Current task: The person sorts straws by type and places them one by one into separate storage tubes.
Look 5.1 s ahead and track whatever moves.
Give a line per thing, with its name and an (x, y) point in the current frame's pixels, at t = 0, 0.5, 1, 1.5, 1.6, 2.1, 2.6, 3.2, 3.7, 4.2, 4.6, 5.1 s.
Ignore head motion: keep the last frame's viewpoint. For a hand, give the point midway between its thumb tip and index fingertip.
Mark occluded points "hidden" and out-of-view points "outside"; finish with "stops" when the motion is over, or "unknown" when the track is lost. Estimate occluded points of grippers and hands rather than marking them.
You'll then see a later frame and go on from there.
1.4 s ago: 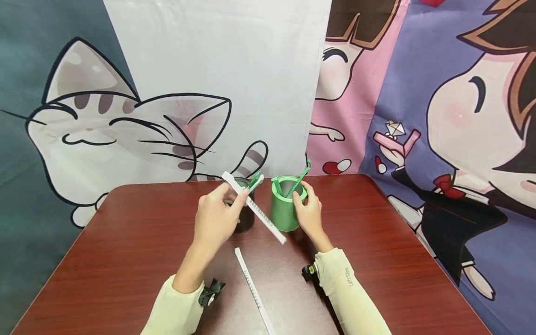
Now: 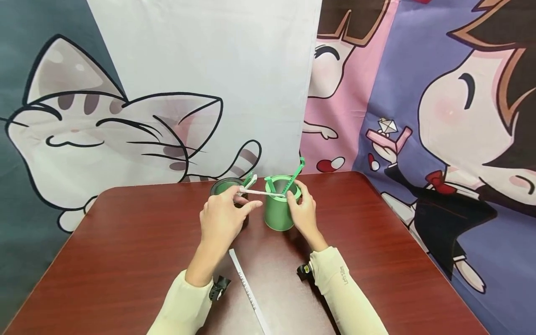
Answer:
white paper-wrapped straw: (260, 193) (270, 190) (273, 188) (267, 187) (267, 187) (267, 187) (267, 187) (267, 187) (267, 187) (267, 187) hidden hidden
white paper-wrapped straw: (249, 292) (249, 292) (249, 292) (249, 292) (249, 292) (249, 292) (248, 299) (238, 287) (255, 250) (271, 221) (276, 201) (276, 182)
left hand: (253, 199) (260, 181) (267, 182) (257, 197) (252, 220) (238, 258) (236, 262) (241, 261) (253, 224) (260, 194) (265, 176) (268, 157)

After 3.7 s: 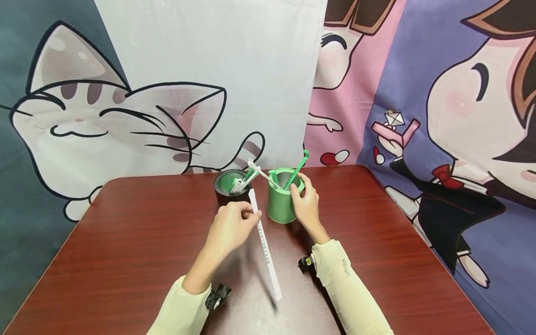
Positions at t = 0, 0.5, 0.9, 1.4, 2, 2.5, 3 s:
white paper-wrapped straw: (265, 246) (279, 215) (283, 195) (283, 175) (273, 154) (279, 171) (278, 174)
left hand: (257, 217) (264, 187) (270, 169) (272, 150) (257, 131) (259, 137) (255, 138)

